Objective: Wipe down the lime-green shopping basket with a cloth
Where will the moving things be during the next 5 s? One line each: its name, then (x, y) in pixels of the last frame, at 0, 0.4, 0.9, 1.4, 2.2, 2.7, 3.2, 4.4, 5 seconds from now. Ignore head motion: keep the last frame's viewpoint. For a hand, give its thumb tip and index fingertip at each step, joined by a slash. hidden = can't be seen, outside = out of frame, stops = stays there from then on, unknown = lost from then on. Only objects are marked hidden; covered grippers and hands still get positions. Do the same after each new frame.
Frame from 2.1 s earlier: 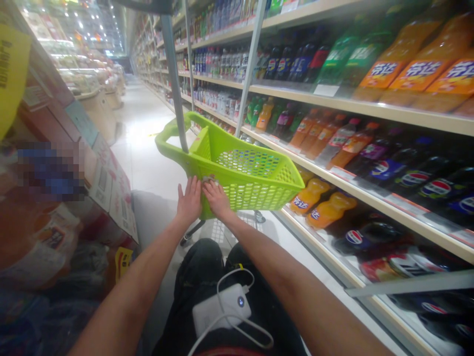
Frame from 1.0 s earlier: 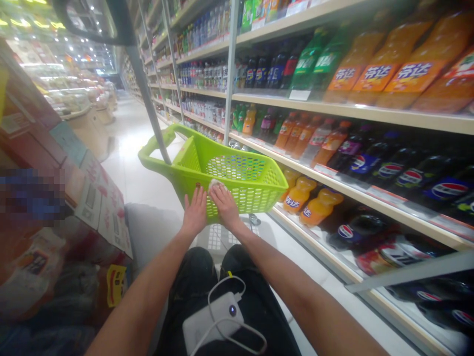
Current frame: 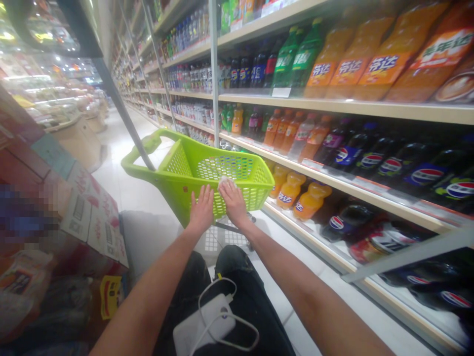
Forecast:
small white cloth: (224, 183) (226, 199) (237, 186) (245, 191) (270, 185) (262, 198) (257, 187) (235, 182) (225, 188)
left hand: (209, 201)/(213, 183) (217, 205)/(222, 188) (227, 201)/(232, 183) (233, 204)/(239, 188) (248, 201)/(253, 186) unknown
right hand: (227, 191)/(218, 182) (229, 204)/(221, 196) (239, 193)/(232, 183) (250, 199)/(241, 189) (271, 195)/(264, 183) (265, 203)/(257, 192) (258, 196)/(249, 185) (238, 190)/(229, 180) (231, 196)/(220, 188)

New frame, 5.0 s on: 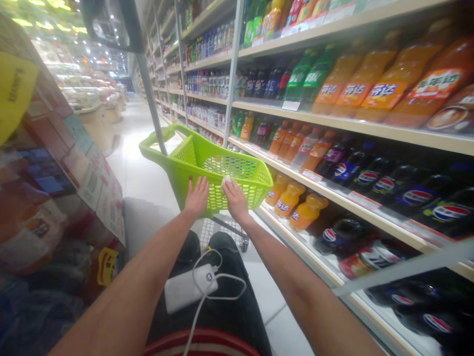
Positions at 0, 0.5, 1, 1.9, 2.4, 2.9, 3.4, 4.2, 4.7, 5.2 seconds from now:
small white cloth: (226, 181) (222, 190) (212, 175) (198, 183) (185, 166) (171, 171) (172, 186) (173, 171) (188, 161) (212, 166)
left hand: (203, 191)/(209, 176) (199, 191)/(205, 177) (192, 190)/(197, 176) unknown
right hand: (230, 189)/(221, 180) (224, 194)/(215, 186) (215, 183)/(207, 174) (201, 187)/(194, 181) (189, 175)/(180, 167) (177, 180)/(167, 173) (174, 190)/(167, 185) (178, 176)/(168, 167) (191, 168)/(183, 160) (214, 170)/(208, 161)

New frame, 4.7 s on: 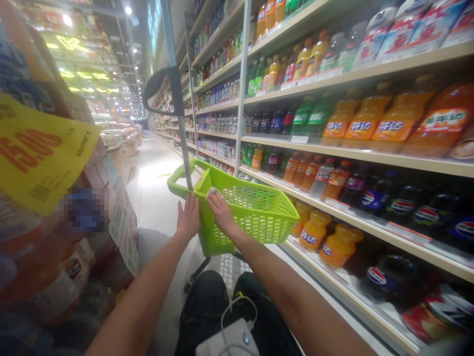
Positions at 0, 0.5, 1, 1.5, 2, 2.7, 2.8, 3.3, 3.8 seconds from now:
lime-green shopping basket cart: (232, 209) (231, 209) (230, 211) (234, 216) (240, 216) (247, 224) (246, 219) stops
small white cloth: (213, 193) (235, 197) (236, 203) (250, 205) (207, 195) (205, 168) (219, 183) (229, 202) (231, 203)
left hand: (197, 207)/(198, 190) (203, 205)/(205, 188) (202, 210)/(204, 192) (187, 202)/(186, 186) (197, 209)/(194, 190) (190, 209)/(187, 189) (169, 204)/(159, 188) (118, 201)/(100, 198) (122, 180)/(108, 164)
right hand: (216, 200)/(207, 191) (238, 201)/(231, 192) (240, 211)/(230, 198) (253, 214)/(243, 199) (208, 202)/(200, 190) (210, 175)/(198, 165) (220, 191)/(210, 179) (232, 199)/(226, 194) (233, 200)/(227, 196)

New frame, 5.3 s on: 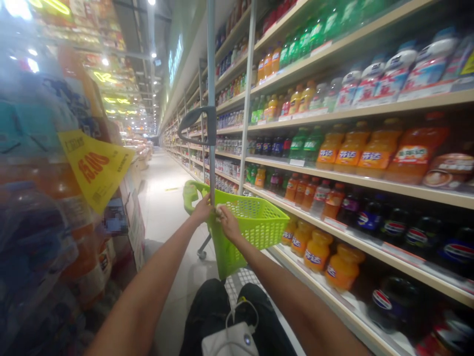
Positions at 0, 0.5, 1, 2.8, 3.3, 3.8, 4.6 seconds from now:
small white cloth: (218, 211) (218, 210) hidden (216, 225) (218, 231) (222, 234) (219, 235)
right hand: (222, 209)/(217, 198) (222, 216)/(216, 206) (219, 231)/(211, 223) (219, 231)/(212, 223) (222, 234)/(213, 227) (225, 236)/(216, 228) (222, 239)/(214, 232)

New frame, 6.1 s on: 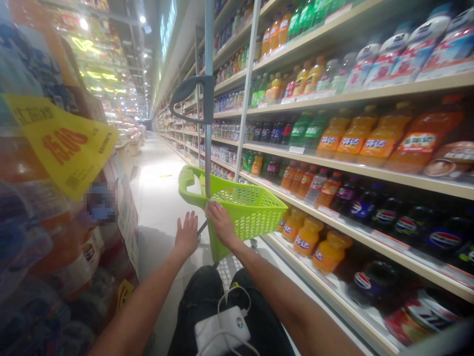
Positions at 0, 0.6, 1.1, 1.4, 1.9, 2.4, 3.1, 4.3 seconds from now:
lime-green shopping basket cart: (233, 209) (230, 212) (231, 211) (231, 213) (232, 211) (230, 211) (219, 211) (216, 212)
small white cloth: (211, 205) (207, 156) (201, 182) (203, 163) (216, 199) (224, 199) (226, 196) (239, 198)
left hand: (195, 227)/(197, 209) (191, 198)/(192, 178) (191, 203)/(192, 183) (192, 201)/(192, 183) (193, 203)/(192, 185) (204, 209)/(201, 190) (214, 210)/(210, 189) (218, 211)/(218, 189)
right hand: (214, 213)/(206, 205) (211, 164)/(200, 153) (206, 187)/(196, 182) (208, 171)/(196, 164) (220, 206)/(212, 194) (228, 207)/(222, 191) (231, 203)/(223, 189) (246, 202)/(234, 188)

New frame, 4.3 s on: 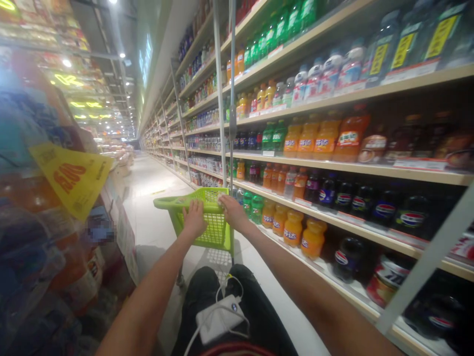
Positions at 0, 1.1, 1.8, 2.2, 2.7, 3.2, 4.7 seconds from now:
small white cloth: (221, 200) (216, 199) (218, 198) (217, 194) (209, 199) (218, 201) (208, 204)
left hand: (206, 214)/(204, 195) (209, 215)/(207, 195) (204, 216)/(204, 196) (207, 217)/(206, 196) (208, 210)/(215, 191) (222, 194)/(220, 193) (204, 204)/(207, 192)
right hand: (228, 203)/(217, 192) (222, 204)/(213, 194) (224, 202)/(215, 193) (221, 199)/(213, 187) (214, 207)/(209, 193) (221, 206)/(217, 198) (228, 211)/(224, 198)

